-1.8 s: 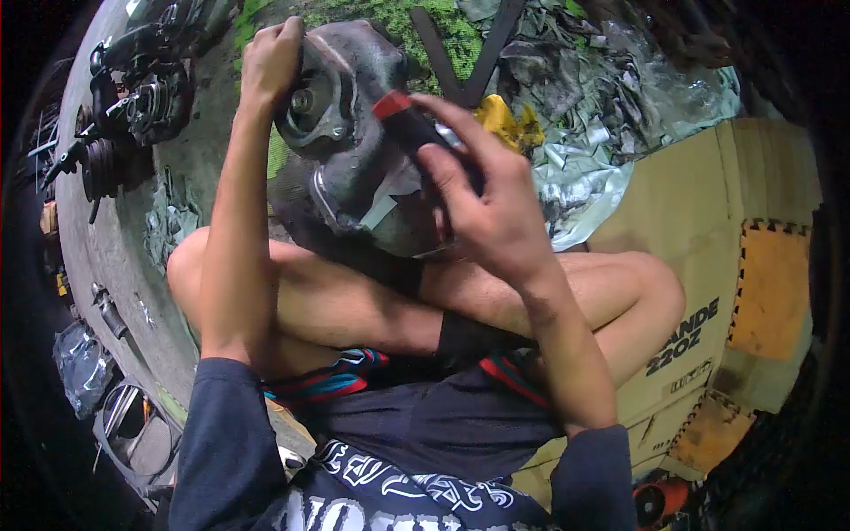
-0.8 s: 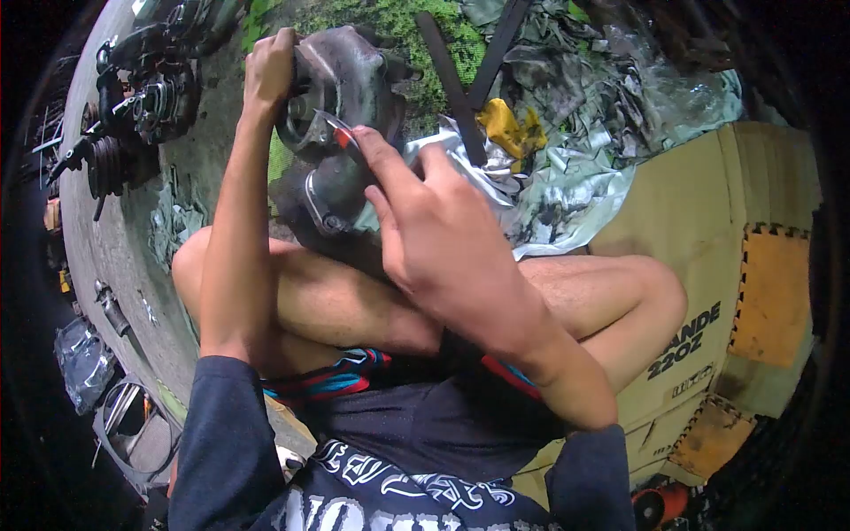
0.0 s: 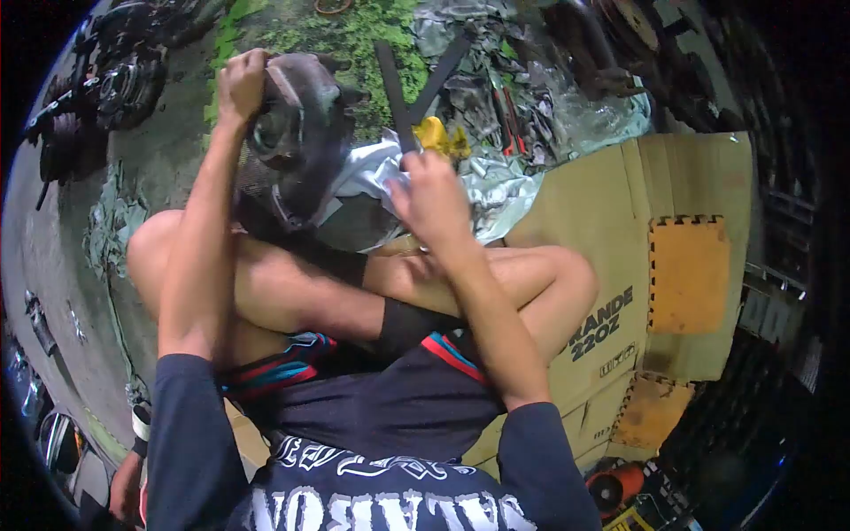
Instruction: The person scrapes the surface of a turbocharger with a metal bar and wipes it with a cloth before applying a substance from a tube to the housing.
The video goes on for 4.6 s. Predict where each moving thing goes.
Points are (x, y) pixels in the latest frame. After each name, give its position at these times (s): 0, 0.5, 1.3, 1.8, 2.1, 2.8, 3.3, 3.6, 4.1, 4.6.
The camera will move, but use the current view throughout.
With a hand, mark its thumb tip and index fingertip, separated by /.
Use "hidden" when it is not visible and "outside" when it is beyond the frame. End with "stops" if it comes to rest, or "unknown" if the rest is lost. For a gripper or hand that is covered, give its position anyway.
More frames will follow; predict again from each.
grey metal turbocharger: (297, 133) (300, 131) (328, 118) (337, 108) (347, 98) (341, 106) (336, 109) (334, 119) (335, 113) (342, 108)
white wiping cloth: (369, 175) (360, 173) (388, 149) (322, 124) (340, 129) (384, 155) (338, 123) (342, 140) (382, 166) (345, 156)
left hand: (260, 61)/(265, 52) (262, 63)/(266, 58) (281, 54)/(281, 51) (296, 47)/(291, 53) (305, 39)/(302, 41) (298, 33)/(299, 45) (299, 35)/(291, 49) (304, 28)/(290, 45) (311, 27)/(294, 44) (310, 26)/(302, 40)
right hand: (402, 183)/(409, 160) (374, 178)/(372, 161) (389, 115)/(390, 109) (330, 134)/(322, 111) (343, 124)/(334, 104) (374, 123)/(377, 121) (342, 120)/(339, 102) (352, 144)/(340, 127) (389, 145)/(394, 139) (330, 181)/(341, 167)

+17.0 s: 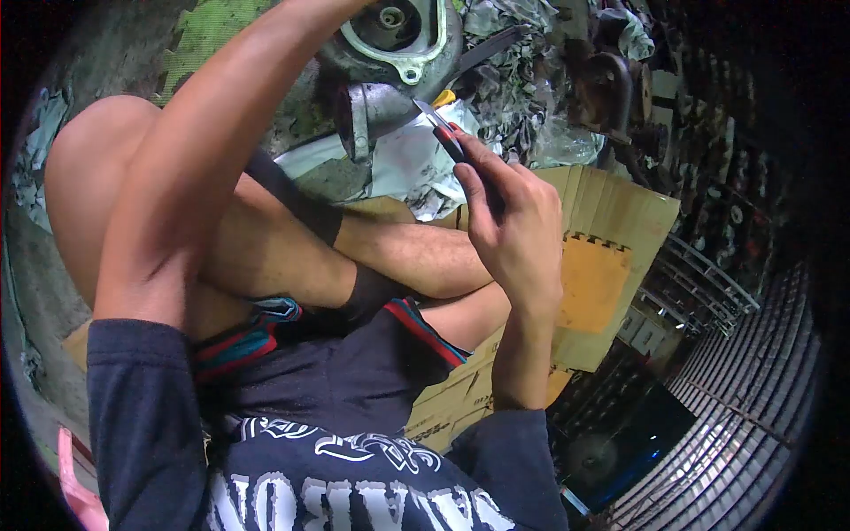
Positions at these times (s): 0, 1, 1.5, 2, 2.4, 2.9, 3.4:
grey metal turbocharger: hidden hidden hidden (394, 49) (397, 51) (401, 62) (395, 71)
red and black utility knife: hidden hidden hidden (439, 148) (407, 127) (420, 125) (415, 138)

